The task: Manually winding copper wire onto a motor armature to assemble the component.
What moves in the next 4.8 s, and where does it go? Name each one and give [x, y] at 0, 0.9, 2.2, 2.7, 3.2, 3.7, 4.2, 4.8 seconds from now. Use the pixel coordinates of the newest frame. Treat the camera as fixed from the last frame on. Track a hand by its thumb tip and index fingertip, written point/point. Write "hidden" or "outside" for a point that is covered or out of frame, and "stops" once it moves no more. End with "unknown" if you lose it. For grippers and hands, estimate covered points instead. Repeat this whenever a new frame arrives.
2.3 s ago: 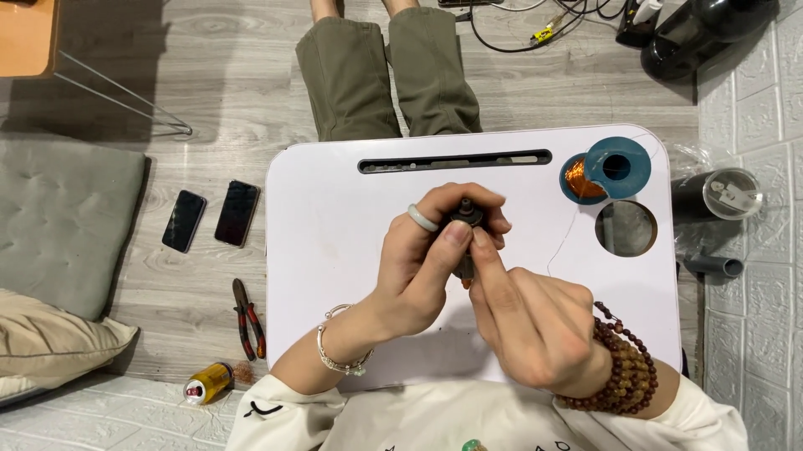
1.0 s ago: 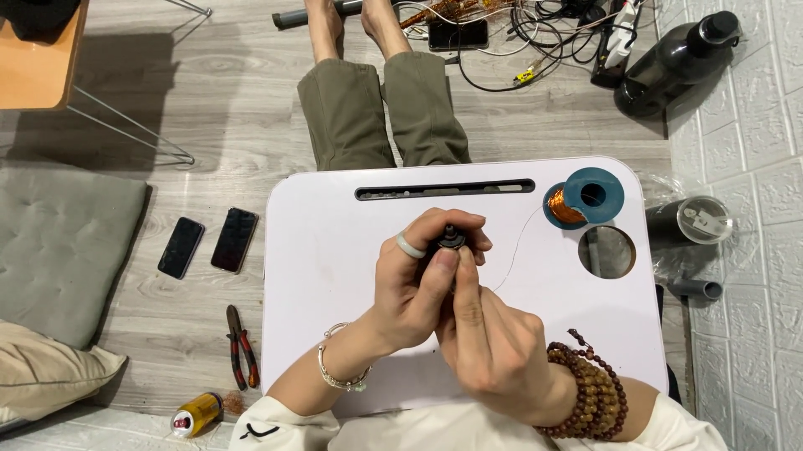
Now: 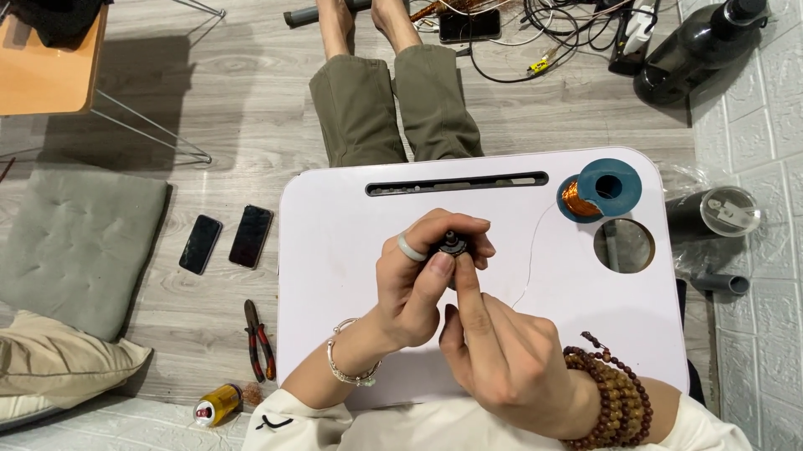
dark motor armature: [452, 257] [463, 250] [457, 258] [470, 258] [470, 267] [473, 269] [475, 273] [456, 248]
thin copper wire strand: [528, 269] [530, 245] [487, 289] [493, 260] [490, 267] [481, 281] [485, 277] [472, 278]
left hand: [450, 256]/[482, 228] [458, 245]/[492, 205] [469, 277]/[492, 192] [474, 272]/[504, 197] [477, 292]/[505, 195] [469, 297]/[501, 202] [466, 297]/[493, 205] [455, 262]/[479, 188]
right hand: [461, 303]/[466, 261] [468, 302]/[475, 254] [525, 325]/[476, 269] [505, 271]/[500, 255] [493, 285]/[490, 258] [490, 288]/[479, 272] [489, 278]/[493, 270] [470, 288]/[477, 217]

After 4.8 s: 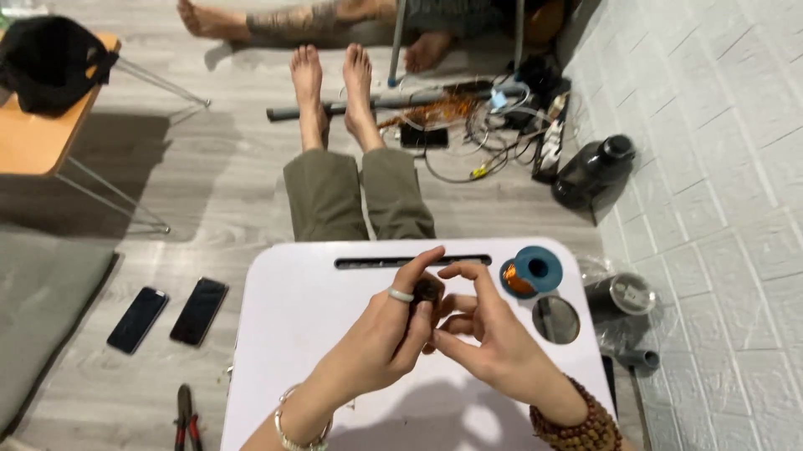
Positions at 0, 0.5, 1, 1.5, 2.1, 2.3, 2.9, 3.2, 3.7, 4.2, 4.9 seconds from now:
thin copper wire strand: [437, 328] [452, 300] [465, 289] [469, 289] [449, 301] [447, 303] [451, 307] [460, 305] [454, 307] [456, 310] [454, 280]
left hand: [425, 310]/[446, 248] [423, 311]/[446, 260] [428, 318]/[456, 274] [429, 313]/[445, 308] [438, 317]/[439, 312] [434, 313]/[445, 297] [437, 318]/[438, 322] [443, 315]/[452, 313] [443, 307]/[458, 308] [442, 308]/[456, 321] [436, 302]/[455, 310]
right hand: [435, 337]/[441, 276] [462, 309]/[459, 299] [482, 282]/[485, 273] [493, 278]/[500, 273] [457, 321]/[447, 283] [456, 314]/[452, 301] [454, 318]/[453, 308] [465, 312]/[464, 304] [463, 316]/[460, 306] [458, 316]/[461, 306] [459, 311]/[451, 305]

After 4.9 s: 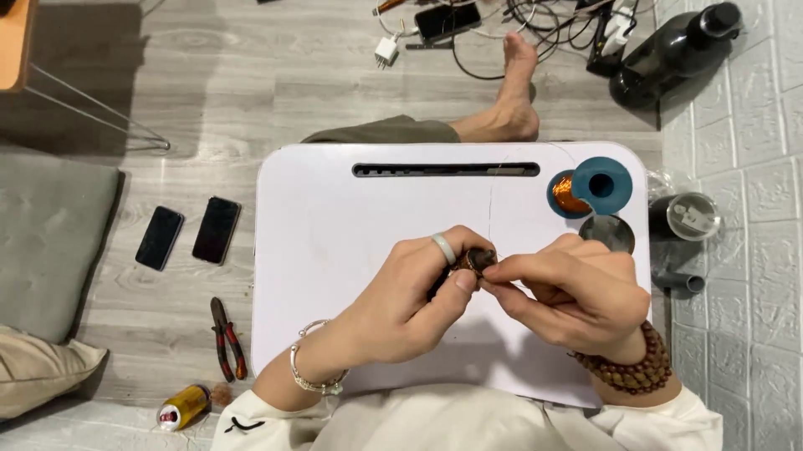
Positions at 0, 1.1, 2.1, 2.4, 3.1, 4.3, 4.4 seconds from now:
dark motor armature: [467, 264] [470, 265] [432, 250] [403, 247] [369, 249] [438, 259] [441, 252]
thin copper wire strand: [488, 238] [515, 232] [494, 223] [494, 200] [469, 181] [470, 257] [473, 256]
left hand: [465, 268]/[488, 275] [476, 272]/[496, 275] [434, 247]/[454, 240] [410, 247]/[432, 236] [375, 253]/[401, 238] [462, 267]/[463, 242] [460, 258]/[470, 234]
right hand: [492, 276]/[484, 271] [497, 281]/[499, 285] [530, 215]/[543, 205] [564, 176]/[575, 167] [533, 133]/[535, 131] [476, 270]/[487, 261] [475, 273]/[488, 265]

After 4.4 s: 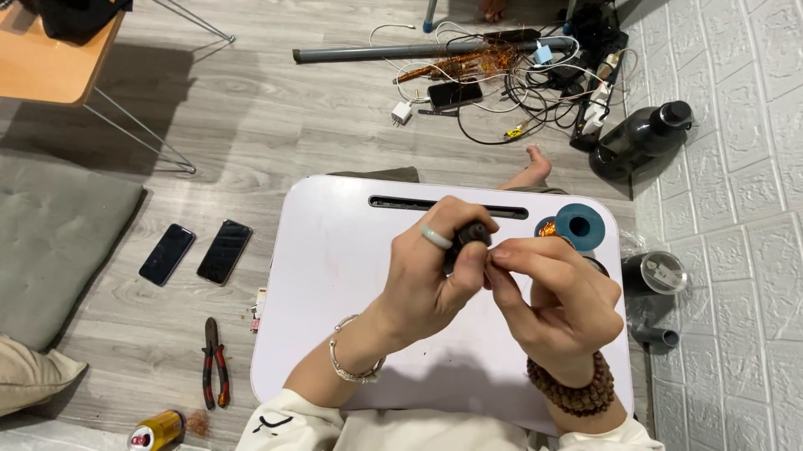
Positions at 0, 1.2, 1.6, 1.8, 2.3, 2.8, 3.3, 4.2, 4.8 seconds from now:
left hand: [483, 246]/[493, 227] [479, 244]/[510, 232] [477, 237]/[505, 223] [475, 235]/[500, 219] [484, 246]/[508, 228] [483, 238]/[509, 223] [481, 237]/[505, 223] [478, 243]/[507, 203] [473, 244]/[502, 221]
right hand: [489, 268]/[502, 258] [485, 260]/[492, 257] [482, 260]/[489, 252] [489, 265]/[496, 246] [493, 270]/[502, 260] [491, 256]/[493, 248] [488, 257]/[492, 249] [493, 258]/[496, 237] [480, 266]/[487, 246]

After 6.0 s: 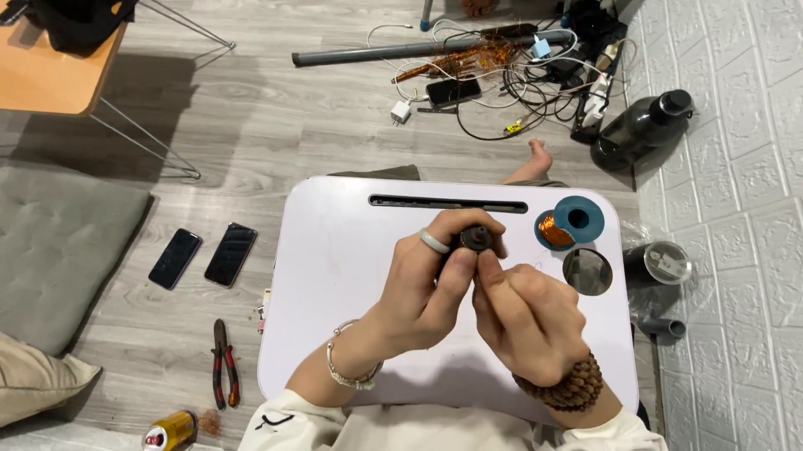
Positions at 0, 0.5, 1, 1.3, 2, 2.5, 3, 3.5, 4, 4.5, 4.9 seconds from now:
dark motor armature: [474, 242] [469, 254] [465, 258] [465, 256] [452, 266] [472, 275] [473, 269] [471, 265] [461, 251] [439, 243] [436, 237]
thin copper wire strand: [486, 253] [485, 265] [513, 264] [511, 265] [473, 276] [487, 294] [488, 293] [486, 283] [482, 263] [454, 259] [451, 252]
left hand: [470, 253]/[498, 229] [468, 264]/[496, 237] [468, 269]/[492, 240] [467, 264]/[489, 231] [460, 275]/[478, 252] [478, 282]/[494, 257] [477, 273]/[496, 252] [472, 269]/[493, 252] [473, 258]/[488, 238] [432, 231]/[462, 220] [427, 218]/[456, 203]
right hand: [483, 265]/[483, 257] [475, 288]/[481, 270] [461, 292]/[475, 270] [465, 303]/[480, 268] [465, 321]/[465, 293] [485, 300]/[501, 281] [489, 289]/[499, 274] [487, 287]/[496, 273] [487, 274]/[497, 264] [459, 260]/[454, 262] [452, 257]/[449, 252]

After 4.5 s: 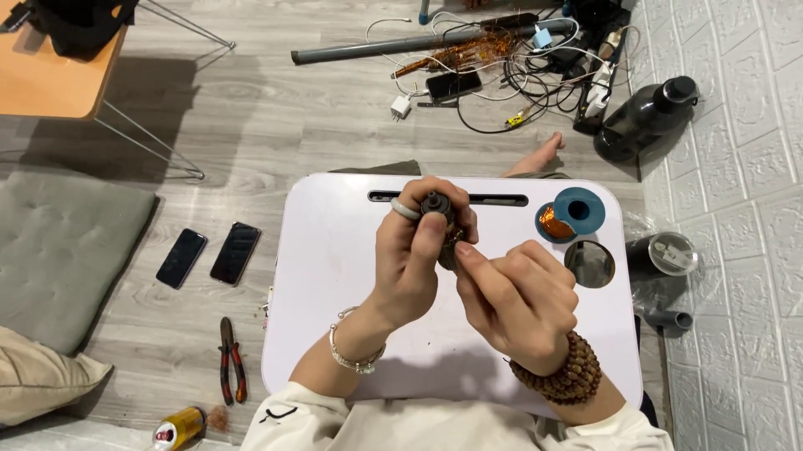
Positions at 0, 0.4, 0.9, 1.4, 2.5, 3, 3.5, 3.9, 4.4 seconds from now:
dark motor armature: [443, 228] [439, 222] [423, 222] [401, 227] [370, 222] [370, 224] [367, 226] [367, 225] [398, 223]
thin copper wire strand: [458, 244] [455, 237] [450, 249] [438, 249] [428, 255] [429, 256] [427, 256] [428, 255] [439, 201]
left hand: [435, 215]/[465, 205] [430, 202]/[460, 189] [418, 206]/[431, 189] [380, 214]/[410, 196] [326, 214]/[361, 181] [331, 225]/[366, 191] [330, 223]/[363, 194] [325, 220]/[355, 188] [368, 197]/[393, 178]
right hand: [462, 245]/[458, 247] [456, 242]/[452, 237] [453, 257]/[453, 248] [433, 255]/[430, 273] [428, 256]/[420, 269] [439, 260]/[428, 269] [443, 255]/[445, 274] [439, 264]/[443, 281] [447, 203]/[433, 192]

